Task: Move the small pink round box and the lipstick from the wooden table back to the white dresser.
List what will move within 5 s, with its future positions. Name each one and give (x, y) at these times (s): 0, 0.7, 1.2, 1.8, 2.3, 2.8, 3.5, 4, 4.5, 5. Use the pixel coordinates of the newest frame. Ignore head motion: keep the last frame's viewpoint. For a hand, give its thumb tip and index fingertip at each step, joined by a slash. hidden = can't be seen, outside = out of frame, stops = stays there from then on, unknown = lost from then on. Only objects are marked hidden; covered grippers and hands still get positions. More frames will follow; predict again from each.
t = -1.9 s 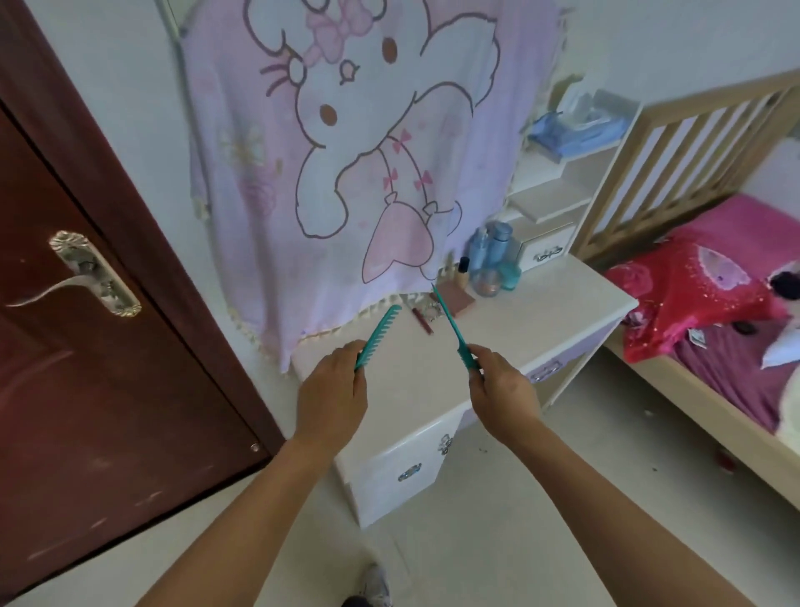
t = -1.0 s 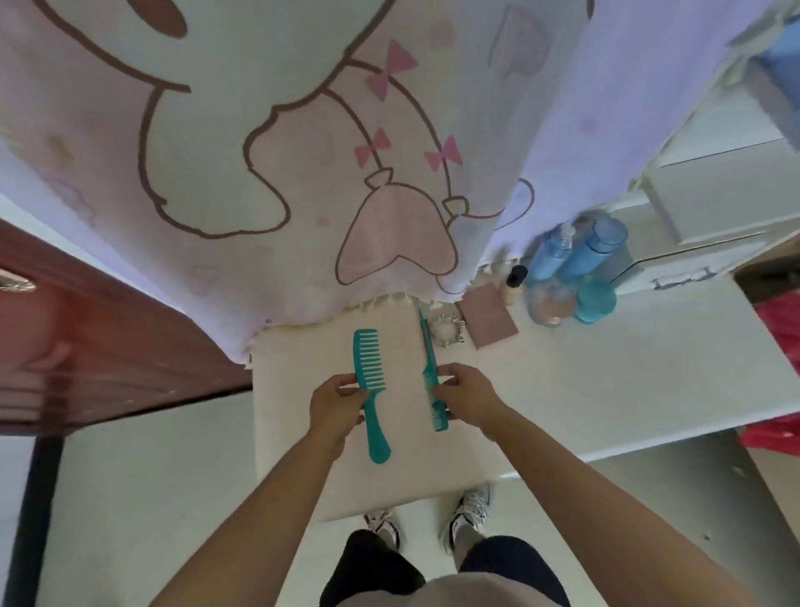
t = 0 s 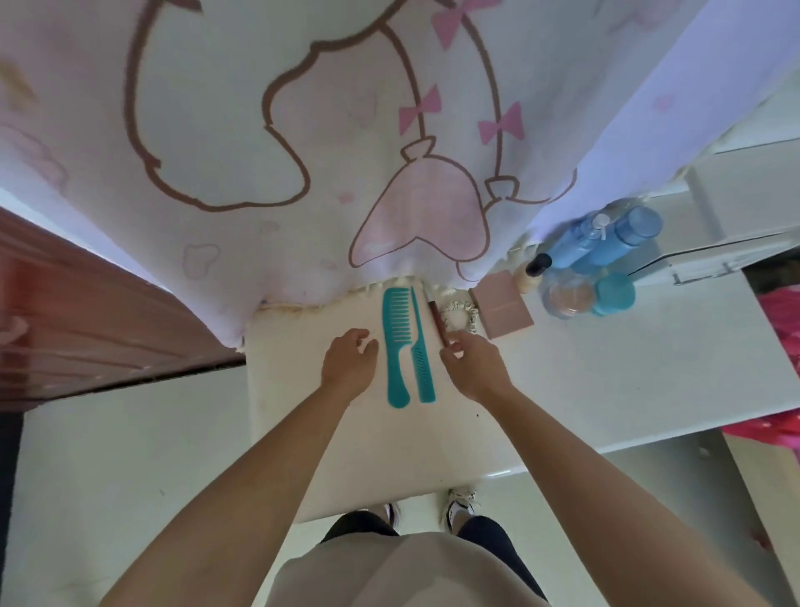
left hand: (372, 339)/(367, 331) outside unknown
right hand: (444, 348)/(446, 335) (124, 571)/(80, 507) unknown

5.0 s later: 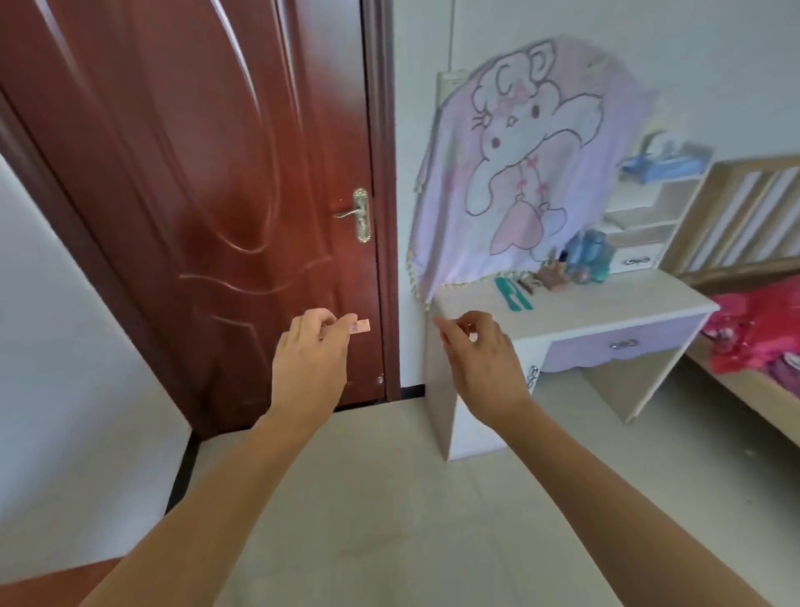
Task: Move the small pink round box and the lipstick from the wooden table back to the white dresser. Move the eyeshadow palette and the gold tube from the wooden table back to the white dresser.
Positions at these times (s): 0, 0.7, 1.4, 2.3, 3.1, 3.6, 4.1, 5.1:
slim pink lipstick: (356, 327) (542, 252) (577, 242) (548, 302) stops
small pink round box: (466, 328) hidden hidden (570, 293) (566, 293) stops
left hand: (338, 339)/(346, 319) (523, 265)/(535, 251) (572, 244)/(572, 239) (542, 306)/(544, 302) (522, 247)/(509, 245) (521, 303)/(490, 311) outside outside
right hand: (462, 355)/(445, 317) (601, 281)/(602, 260) (629, 261)/(626, 253) (577, 294)/(567, 291) (554, 244)/(546, 243) (513, 290)/(487, 275) (370, 466)/(314, 429) outside

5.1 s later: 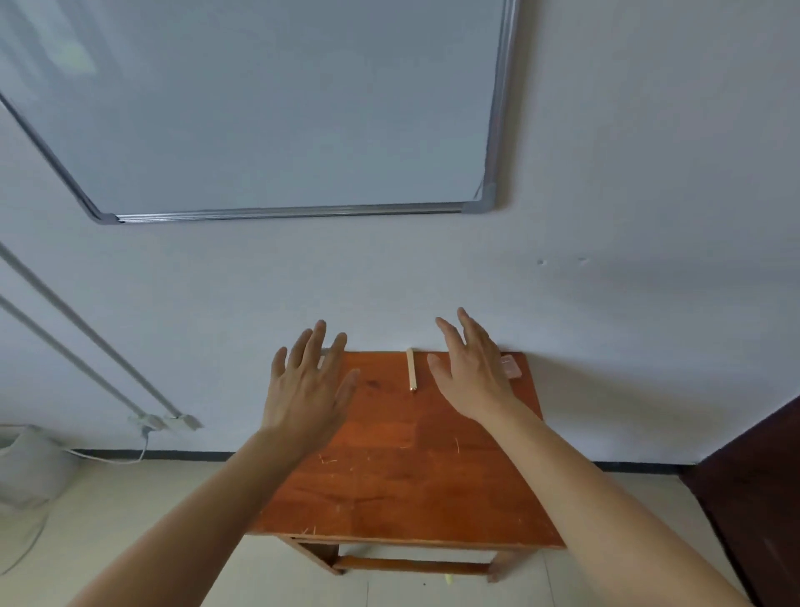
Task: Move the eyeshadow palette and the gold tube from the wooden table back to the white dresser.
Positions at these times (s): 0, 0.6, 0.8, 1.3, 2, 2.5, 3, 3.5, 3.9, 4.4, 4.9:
grey eyeshadow palette: (325, 358) (325, 358) (325, 358) (332, 381) (404, 303) (531, 367) outside hidden hidden hidden hidden
gold tube: (411, 369) (411, 369) (411, 369) (400, 391) (484, 333) (601, 457) outside hidden hidden hidden hidden
left hand: (352, 368)/(339, 334) (333, 361)/(322, 340) (340, 366)/(323, 344) (337, 393)/(339, 372) (395, 333)/(406, 305) (511, 394)/(537, 377) outside unknown
right hand: (432, 351)/(444, 315) (390, 370)/(402, 342) (386, 380)/(400, 356) (397, 411)/(396, 399) (480, 345)/(488, 315) (588, 472)/(620, 444) outside unknown

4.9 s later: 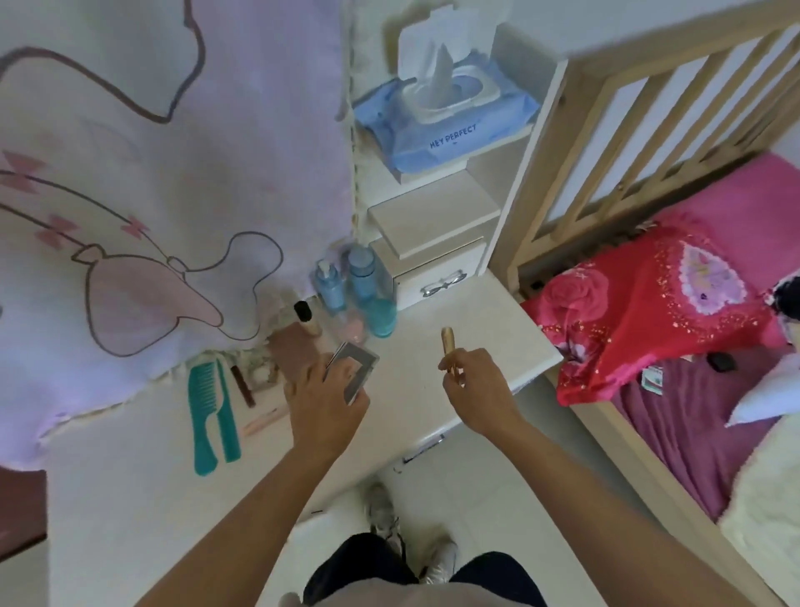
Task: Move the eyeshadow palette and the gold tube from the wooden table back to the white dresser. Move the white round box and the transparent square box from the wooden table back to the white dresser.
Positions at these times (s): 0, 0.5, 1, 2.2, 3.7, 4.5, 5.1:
gold tube: (450, 352) (432, 339) (403, 318) (402, 329) stops
right hand: (451, 376)/(443, 365) (430, 356)/(423, 345) (418, 341)/(401, 328) outside unknown

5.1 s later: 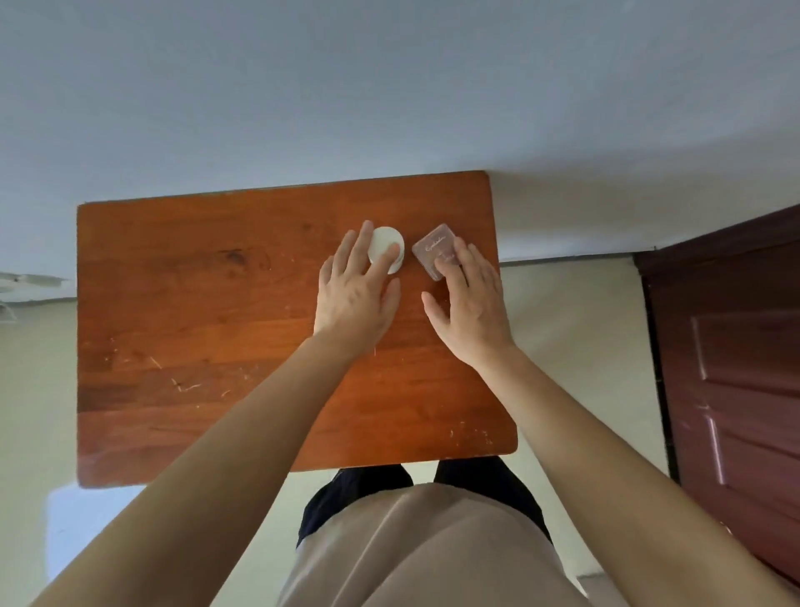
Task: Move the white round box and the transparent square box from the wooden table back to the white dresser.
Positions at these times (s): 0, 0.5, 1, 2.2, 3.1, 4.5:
white round jar: (385, 249) (345, 306) (480, 326) hidden outside hidden
transparent square box: (438, 252) (450, 309) (607, 431) outside outside outside
left hand: (396, 279)/(393, 249) (350, 325)/(336, 297) (497, 378)/(492, 323) unknown
right hand: (428, 293)/(441, 263) (432, 333)/(452, 297) (576, 452)/(623, 422) outside outside outside

